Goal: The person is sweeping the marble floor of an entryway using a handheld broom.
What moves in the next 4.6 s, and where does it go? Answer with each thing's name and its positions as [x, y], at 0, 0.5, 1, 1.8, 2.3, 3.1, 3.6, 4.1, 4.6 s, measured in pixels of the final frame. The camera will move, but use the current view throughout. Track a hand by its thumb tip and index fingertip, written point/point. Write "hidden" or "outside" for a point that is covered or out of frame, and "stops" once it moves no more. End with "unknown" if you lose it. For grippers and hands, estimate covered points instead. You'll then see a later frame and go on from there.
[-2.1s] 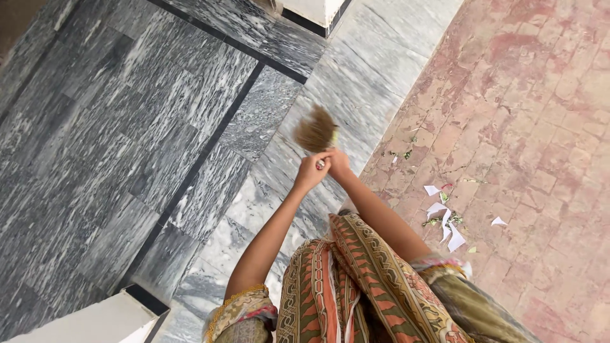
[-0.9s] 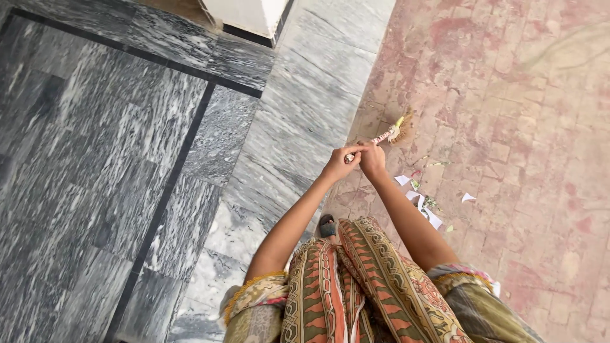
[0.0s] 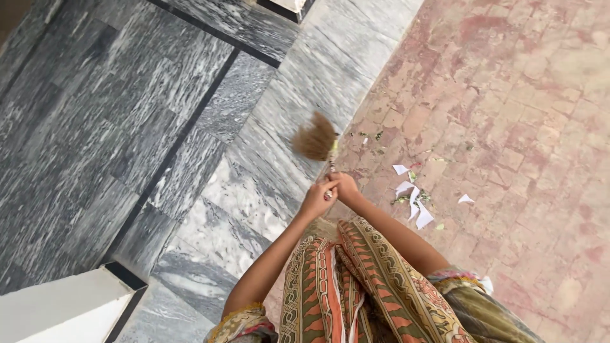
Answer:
straw hand broom with wrapped handle: [328, 152] [385, 164] [428, 219] [398, 257] [417, 256] [553, 313] [422, 330] outside outside
pile of white paper scraps and leaf bits: [414, 199] [414, 199] [435, 233] [577, 254] stops
left hand: [336, 188]/[339, 179] [392, 218]/[397, 208] [387, 243]/[395, 237] [392, 306]/[399, 299] [438, 335]/[439, 320] outside outside outside outside
right hand: [327, 184]/[327, 181] [377, 198]/[375, 190] [386, 227]/[387, 226] [379, 277]/[379, 275] [406, 296]/[405, 286] [505, 330]/[502, 322] outside/[417, 341] outside outside

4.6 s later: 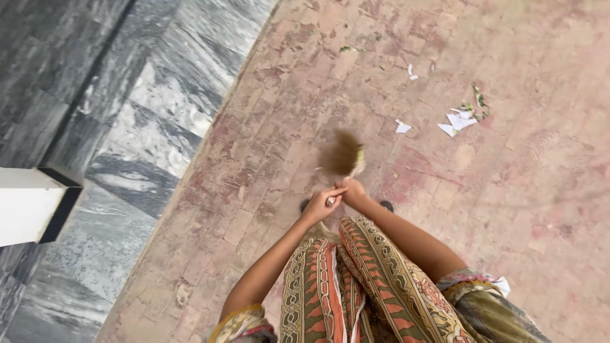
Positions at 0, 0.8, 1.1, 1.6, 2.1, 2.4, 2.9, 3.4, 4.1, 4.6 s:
straw hand broom with wrapped handle: [351, 164] [368, 175] [442, 162] [338, 157] [331, 153] [336, 118] [364, 106] [412, 49] [441, 29] [390, 6]
left hand: [341, 197]/[346, 187] [414, 212]/[414, 196] [438, 204]/[445, 193] [399, 216]/[394, 196] [338, 191]/[340, 178] [335, 170]/[339, 156] [355, 146]/[360, 135] [411, 92]/[418, 81] [438, 46]/[450, 36] [422, 12]/[423, 1]
right hand: [337, 189]/[337, 188] [388, 197]/[382, 194] [413, 194]/[412, 192] [368, 198]/[360, 192] [333, 185]/[330, 180] [333, 160]/[332, 157] [350, 149]/[350, 145] [394, 96]/[392, 91] [419, 59]/[415, 54] [396, 37]/[397, 27]

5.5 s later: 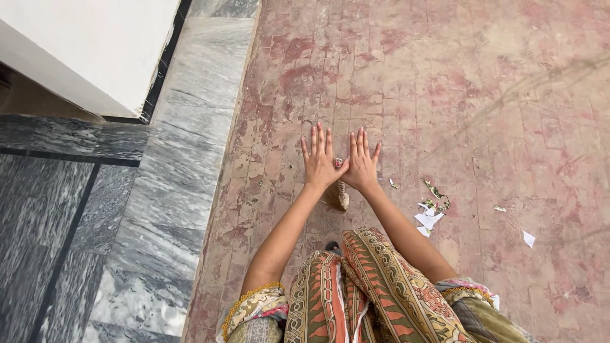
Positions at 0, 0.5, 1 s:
right hand: [336, 167]/[355, 133] [344, 162]/[354, 124] [340, 162]/[346, 124]

